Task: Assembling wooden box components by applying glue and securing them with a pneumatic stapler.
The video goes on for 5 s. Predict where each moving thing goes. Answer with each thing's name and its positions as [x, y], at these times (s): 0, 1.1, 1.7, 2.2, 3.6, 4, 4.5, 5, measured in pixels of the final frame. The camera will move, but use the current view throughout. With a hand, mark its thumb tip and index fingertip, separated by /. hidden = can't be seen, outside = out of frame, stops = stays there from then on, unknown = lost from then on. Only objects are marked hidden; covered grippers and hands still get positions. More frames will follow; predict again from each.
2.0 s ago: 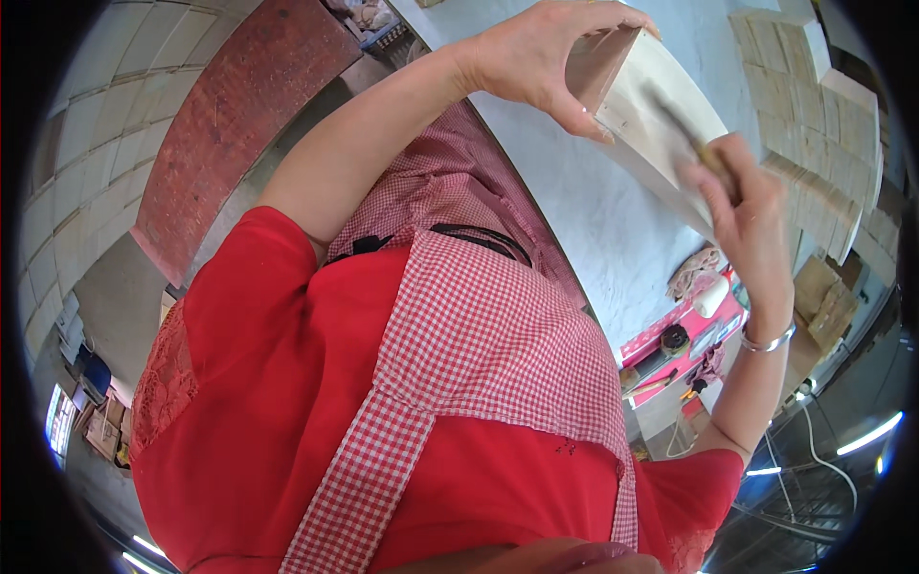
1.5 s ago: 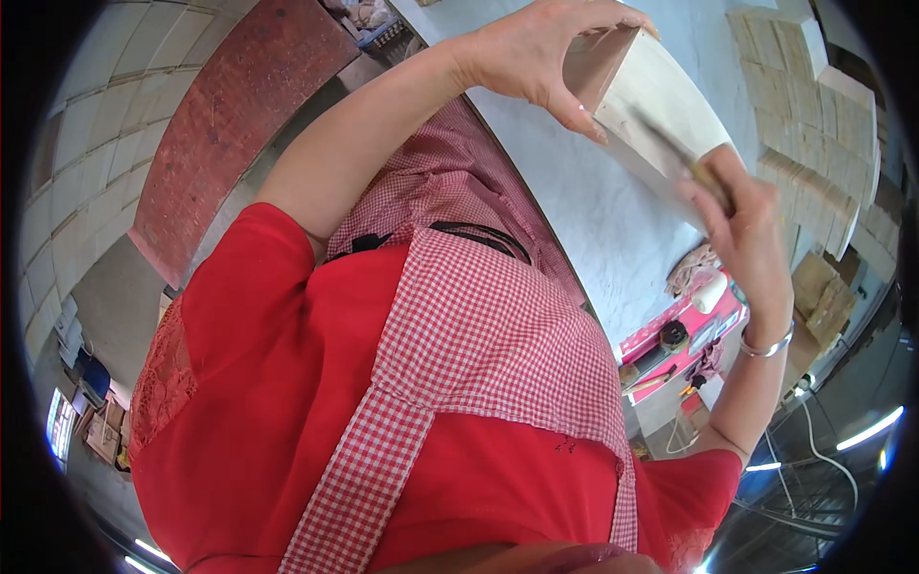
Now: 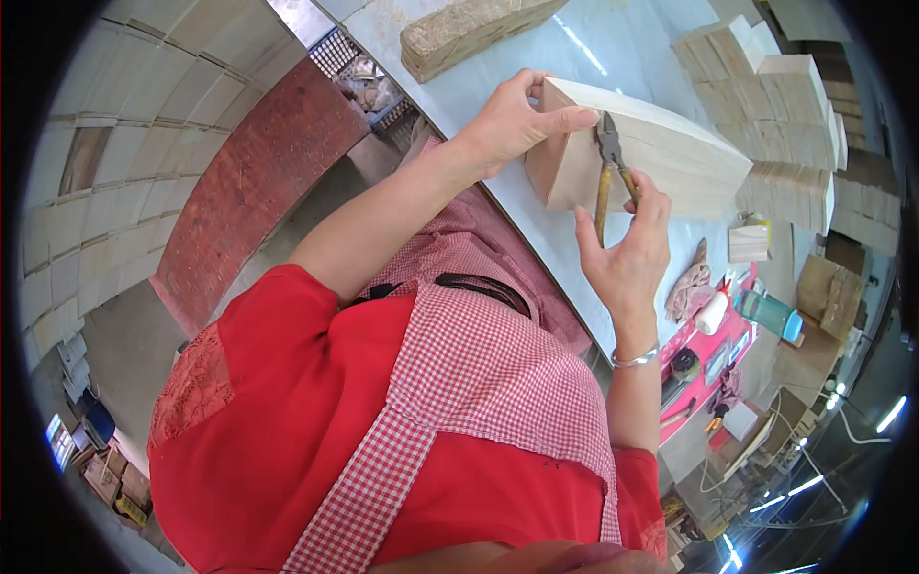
yellow-handled pliers: [612, 161] [604, 165] [630, 273] [584, 306] [624, 210] [654, 211] [633, 261] [633, 273]
left hand: [591, 117]/[562, 83] [594, 118]/[565, 87] [585, 161]/[588, 74] [579, 172]/[608, 111] [566, 172]/[568, 74] [567, 171]/[564, 70] [575, 151]/[583, 68] [553, 161]/[555, 56]
right hand: [587, 214]/[635, 172] [570, 207]/[613, 180] [592, 293]/[628, 264] [562, 337]/[605, 306] [611, 244]/[633, 185] [609, 248]/[648, 195] [593, 281]/[636, 251] [605, 279]/[639, 267]

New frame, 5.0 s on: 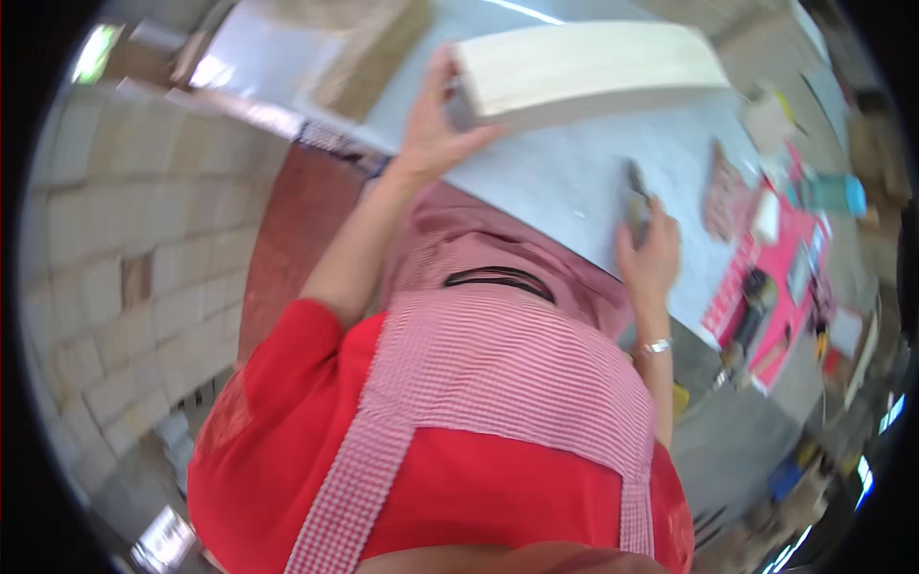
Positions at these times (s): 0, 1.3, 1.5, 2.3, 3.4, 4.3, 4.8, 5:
open wooden box: [592, 75] [589, 65] [589, 66] [583, 76] [588, 64] [577, 71] [536, 67] [553, 76]
white glue bottle with red nozzle: [765, 215] [638, 164] [627, 157] [759, 209] stops
left hand: [502, 132]/[448, 44] [518, 131]/[463, 41] [518, 131]/[463, 41] [500, 130]/[445, 46] [519, 132]/[463, 44] [498, 120]/[440, 43] [487, 172]/[499, 126] [500, 211]/[512, 165]
right hand: [626, 225]/[656, 197] [653, 177]/[682, 153] [627, 172]/[670, 145] [761, 211]/[770, 228] [504, 164]/[514, 110] [673, 172]/[683, 176] [711, 199]/[724, 202] [690, 177]/[707, 171]

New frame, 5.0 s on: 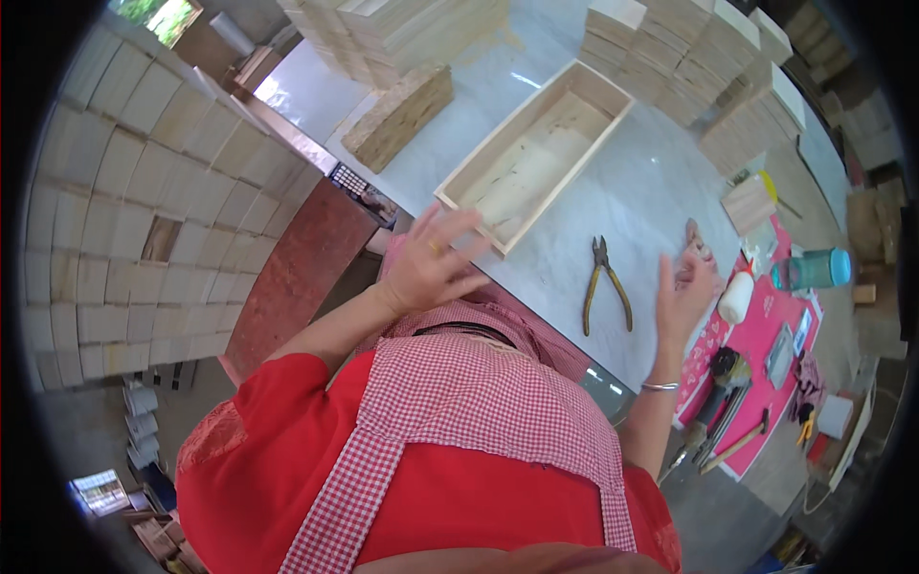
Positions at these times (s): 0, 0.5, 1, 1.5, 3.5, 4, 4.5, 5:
open wooden box: [536, 155] [536, 149] [149, 182] hidden hidden hidden hidden hidden
yellow-handled pliers: [603, 273] [603, 273] [603, 273] [603, 273] [603, 273] [607, 267] [763, 323] [761, 352]
left hand: [477, 266]/[488, 225] [481, 177]/[480, 155] [235, 330]/[180, 261] unknown
right hand: [664, 258]/[683, 253] [530, 197]/[549, 183] [357, 241]/[340, 158] [350, 211]/[335, 182] [377, 206]/[396, 211] [600, 290]/[630, 287] [748, 331]/[762, 336] [736, 297]/[760, 299]

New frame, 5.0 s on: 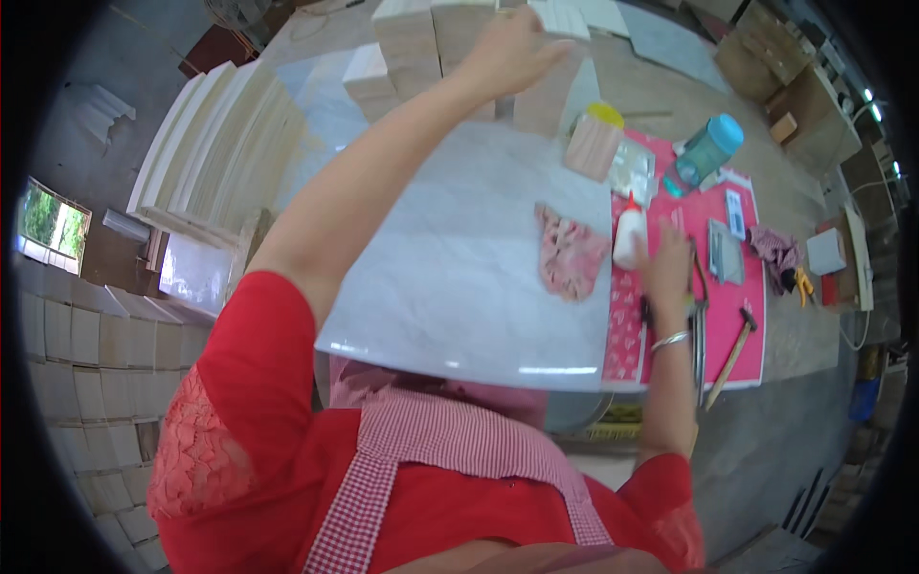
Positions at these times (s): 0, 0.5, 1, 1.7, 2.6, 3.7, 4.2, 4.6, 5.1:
white glue bottle with red nozzle: [629, 237] [627, 232] [629, 235] [645, 228] [506, 314] [522, 290] [515, 301] [612, 222] [640, 223]
small wooden end panel: [560, 17] [560, 20] [560, 14] [423, 207] [370, 283] [367, 280] [373, 283] [386, 264] [416, 247]
left hand: [575, 50]/[538, 27] [580, 34]/[540, 7] [571, 39]/outside [403, 180]/[453, 175] [363, 321]/[419, 215] [363, 338]/[413, 224] [367, 332]/[416, 220] [368, 284]/[424, 209] [373, 228]/[441, 208]
right hand: [635, 238]/[664, 221] [606, 250]/[645, 236] [609, 248]/[646, 238] [662, 235]/[673, 238] [580, 330]/[607, 231] [577, 275]/[601, 226] [565, 292]/[590, 232] [638, 222]/[646, 222] [633, 223]/[659, 236]

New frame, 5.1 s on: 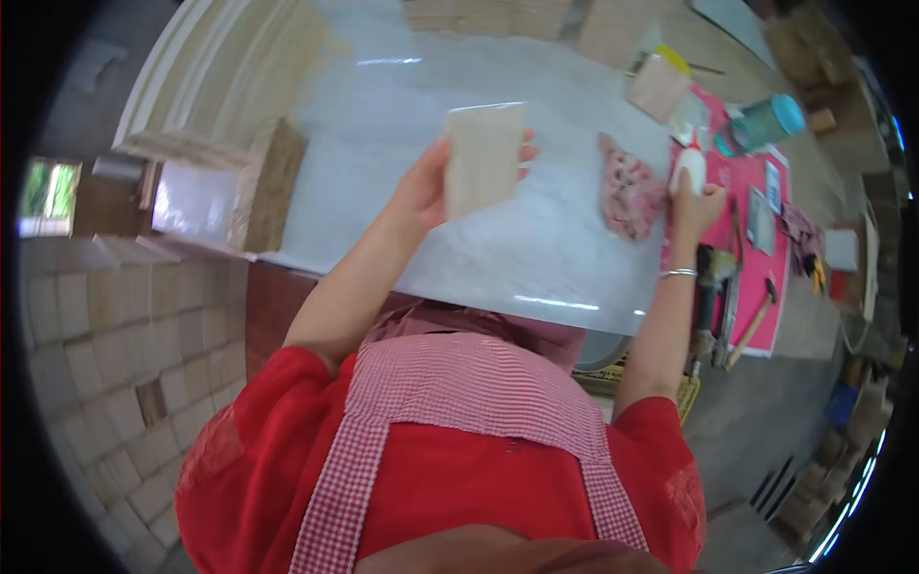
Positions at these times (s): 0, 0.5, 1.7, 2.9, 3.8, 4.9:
small wooden end panel: [484, 158] [513, 166] [529, 233] [491, 241] [467, 238] [468, 238]
long curved wooden side board: hidden hidden [220, 21] [325, 218] [351, 218] [353, 214]
left hand: [437, 131]/[505, 118] [513, 174]/[526, 113] [216, 28]/[210, 23] [431, 266]/[454, 192] [442, 270]/[473, 194] [441, 270]/[475, 191]
right hand: [681, 168]/[704, 187] [526, 175]/[556, 127] [527, 245]/[558, 188] [479, 270]/[511, 204] [466, 269]/[475, 196] unknown

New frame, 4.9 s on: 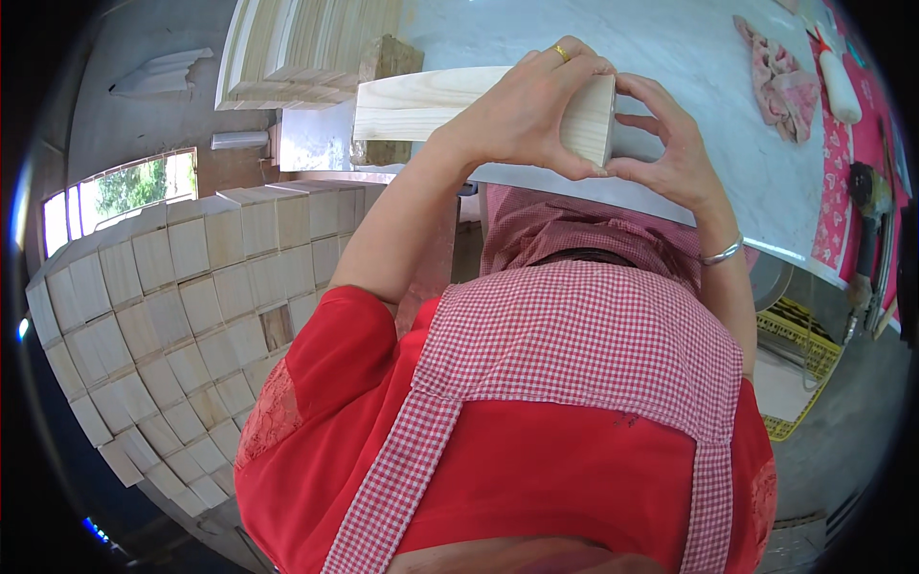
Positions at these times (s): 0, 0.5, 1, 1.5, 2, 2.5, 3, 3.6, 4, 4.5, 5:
long curved wooden side board: [477, 106] [478, 105] [480, 104] [475, 112] [479, 105] [483, 107] [487, 106] [484, 109] [481, 103] [472, 90] [496, 76]
pneumatic stapler: [870, 218] [870, 218] [870, 218] [870, 218] [870, 218] [870, 218] [870, 218] [870, 218] [870, 218] [876, 202] [829, 157]
left hand: [585, 165]/[611, 72] [582, 162]/[606, 72] [585, 158]/[604, 71] [581, 165]/[597, 79] [586, 166]/[606, 75] [584, 169]/[604, 74] [585, 168]/[608, 73] [586, 162]/[607, 72] [597, 153]/[610, 61] [618, 150]/[626, 62] [627, 145]/[638, 57]

